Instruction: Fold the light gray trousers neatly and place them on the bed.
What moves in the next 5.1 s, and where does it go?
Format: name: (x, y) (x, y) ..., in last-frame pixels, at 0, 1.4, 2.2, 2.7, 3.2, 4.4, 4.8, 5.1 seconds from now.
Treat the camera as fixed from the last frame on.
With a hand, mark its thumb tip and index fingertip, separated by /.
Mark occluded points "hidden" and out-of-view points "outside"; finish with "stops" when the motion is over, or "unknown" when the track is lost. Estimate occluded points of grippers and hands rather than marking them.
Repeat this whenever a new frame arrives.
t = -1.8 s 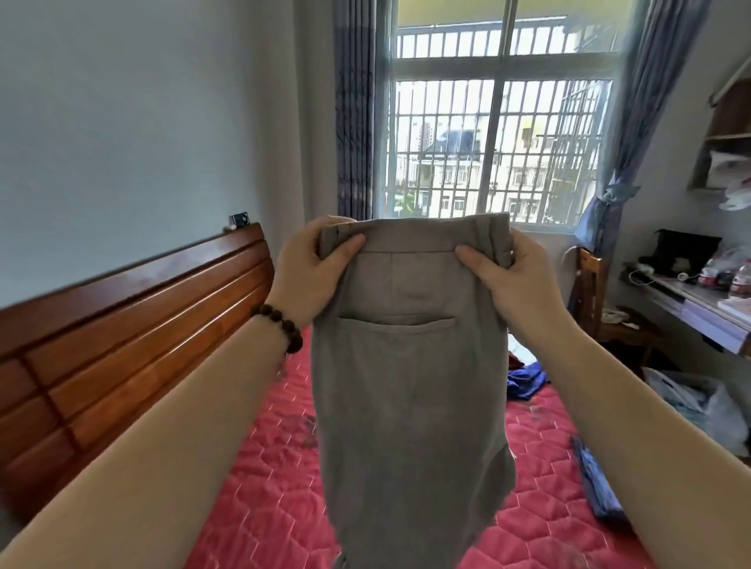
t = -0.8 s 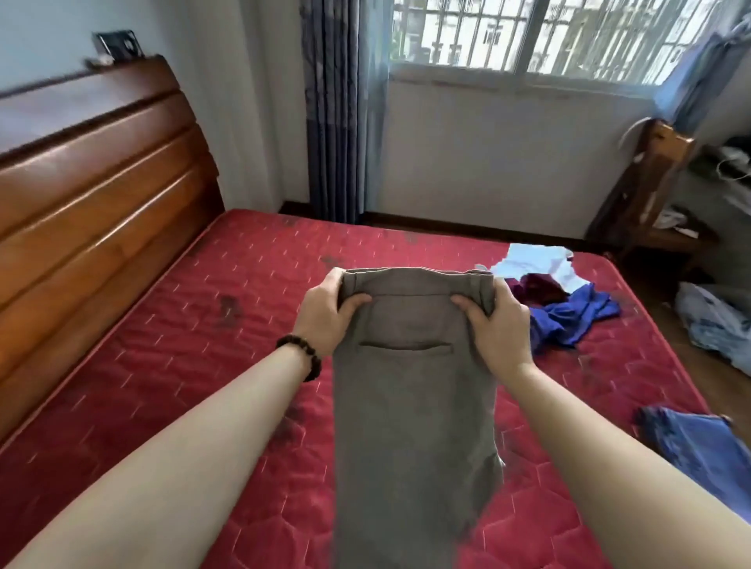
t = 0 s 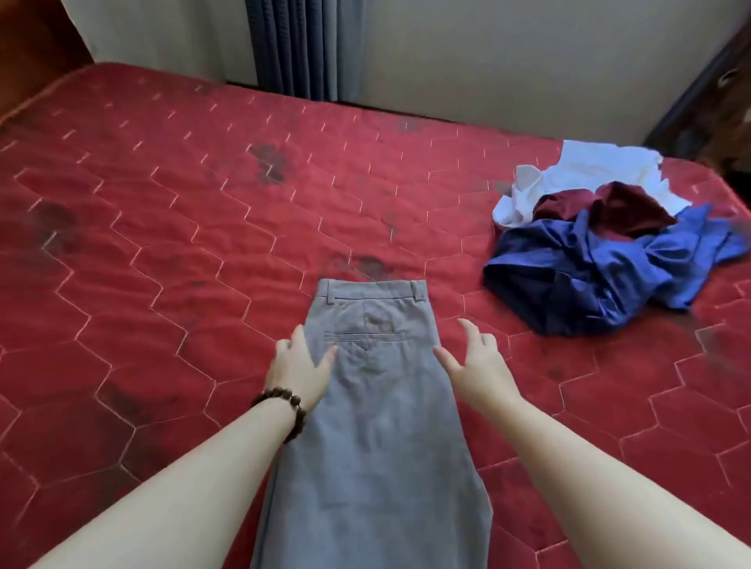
left hand: (333, 346)/(297, 328) (333, 367)/(325, 326) (361, 392)/(364, 354) (355, 464)/(352, 418) outside outside outside outside
right hand: (436, 343)/(462, 316) (391, 359)/(398, 324) (371, 385)/(375, 351) (364, 455)/(374, 412) outside outside outside outside

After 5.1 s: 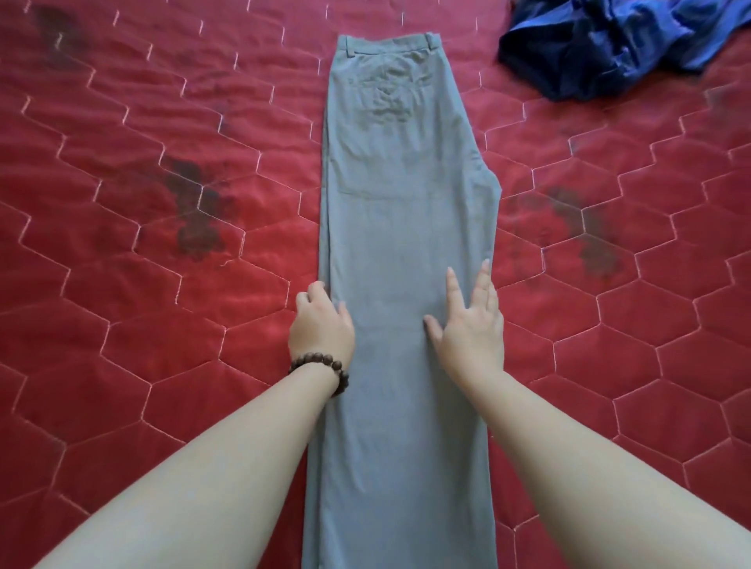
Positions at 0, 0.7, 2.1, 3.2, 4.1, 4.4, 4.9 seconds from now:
light gray trousers: (401, 299) (391, 301) (389, 287) (389, 290) (397, 278) stops
left hand: (338, 301)/(322, 286) (327, 289)/(318, 299) outside outside (378, 507)/(370, 463) (384, 383)/(376, 339) (385, 289)/(377, 258)
right hand: (429, 315)/(454, 268) (453, 318)/(465, 311) outside outside (434, 536)/(432, 488) (393, 397)/(402, 355) (391, 290)/(390, 261)

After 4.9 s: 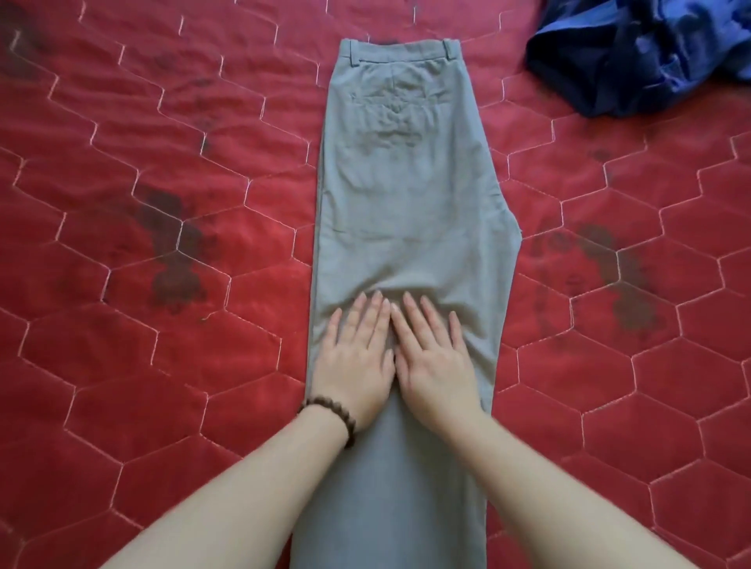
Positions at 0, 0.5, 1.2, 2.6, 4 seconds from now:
left hand: (390, 349)/(382, 306) (395, 282)/(389, 249) (379, 144)/(365, 94) (359, 223)/(341, 182) outside
right hand: (397, 349)/(396, 311) (420, 287)/(413, 258) (390, 163)/(373, 131) (416, 215)/(425, 180) outside

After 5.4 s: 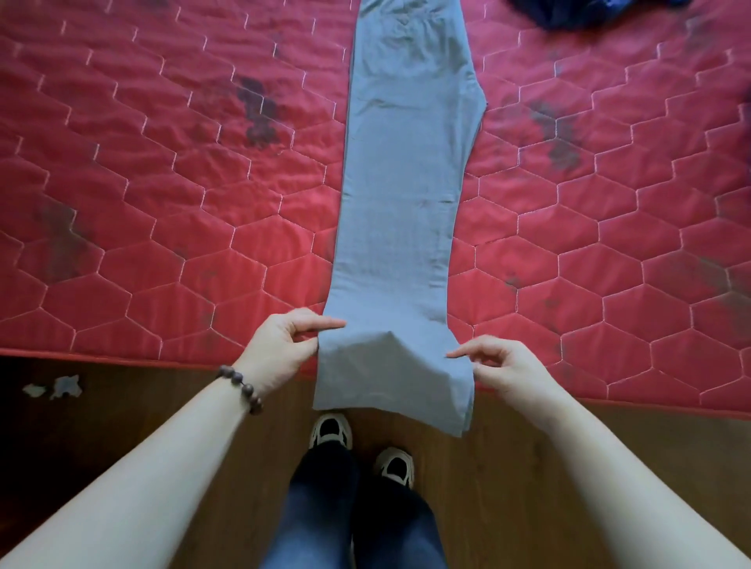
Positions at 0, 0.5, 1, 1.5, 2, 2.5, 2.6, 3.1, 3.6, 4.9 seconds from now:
light gray trousers: (399, 217) (407, 172) (404, 180) (402, 172) (405, 166) (403, 152) (403, 153) (406, 137) stops
left hand: (324, 338)/(345, 325) (351, 161)/(358, 181) (364, 162)/(362, 168) (357, 146)/(354, 148) (368, 107)/(352, 100) (358, 94)/(353, 94) (360, 94)/(355, 94) (389, 136)/(388, 121) (387, 171)/(386, 156) (393, 158)/(392, 125)
right hand: (461, 367)/(448, 357) (438, 175)/(439, 198) (430, 169)/(434, 168) (436, 154)/(440, 158) (436, 108)/(442, 107) (436, 97)/(440, 94) (434, 100)/(439, 99) (394, 135)/(394, 114) (393, 171)/(399, 147) (402, 153)/(403, 126)

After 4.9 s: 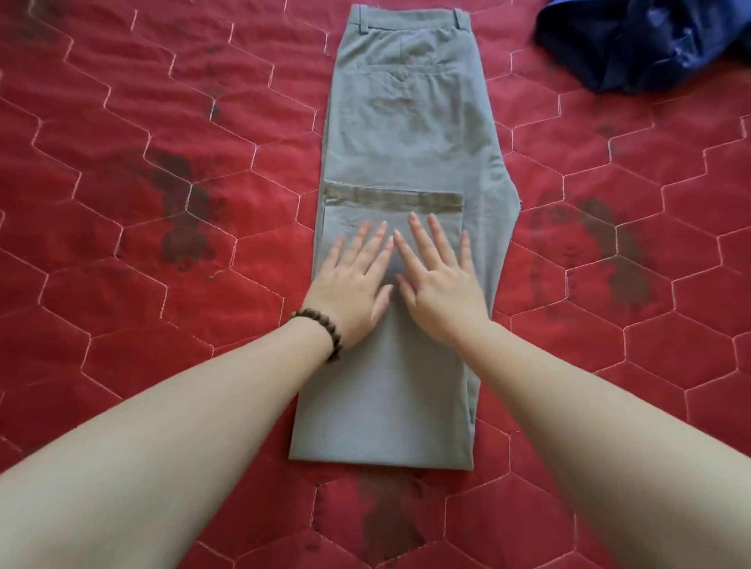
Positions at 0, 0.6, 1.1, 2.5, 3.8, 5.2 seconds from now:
light gray trousers: (401, 241) (401, 242) (402, 214) (407, 215) (406, 221) (409, 287)
left hand: (386, 284)/(384, 234) (360, 199)/(352, 175) (358, 136)/(348, 134) (376, 335)/(368, 296) (343, 417)/(340, 356) (316, 306)/(359, 292)
right hand: (399, 276)/(400, 233) (428, 217)/(437, 175) (434, 146)/(445, 149) (392, 330)/(405, 292) (444, 408)/(437, 369) (511, 330)/(449, 313)

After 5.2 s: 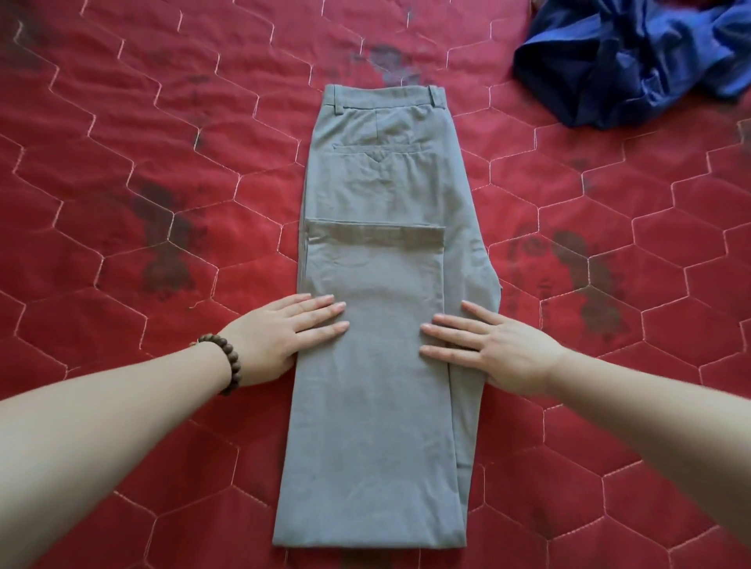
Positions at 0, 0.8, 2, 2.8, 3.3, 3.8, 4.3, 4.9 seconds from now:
light gray trousers: (387, 317) (385, 192) (388, 188) (388, 178) stops
left hand: (295, 337)/(338, 321) (323, 207)/(332, 211) (320, 154)/(308, 147) (368, 220)/(361, 184) (365, 226)/(357, 181) (364, 224)/(356, 182) (367, 219)/(358, 179) (366, 213)/(359, 175)
right hand: (487, 360)/(426, 343) (439, 224)/(439, 222) (462, 163)/(455, 154) (440, 187)/(441, 169) (381, 121)/(378, 97) (330, 122)/(315, 100) (401, 224)/(399, 196) (451, 220)/(465, 184)

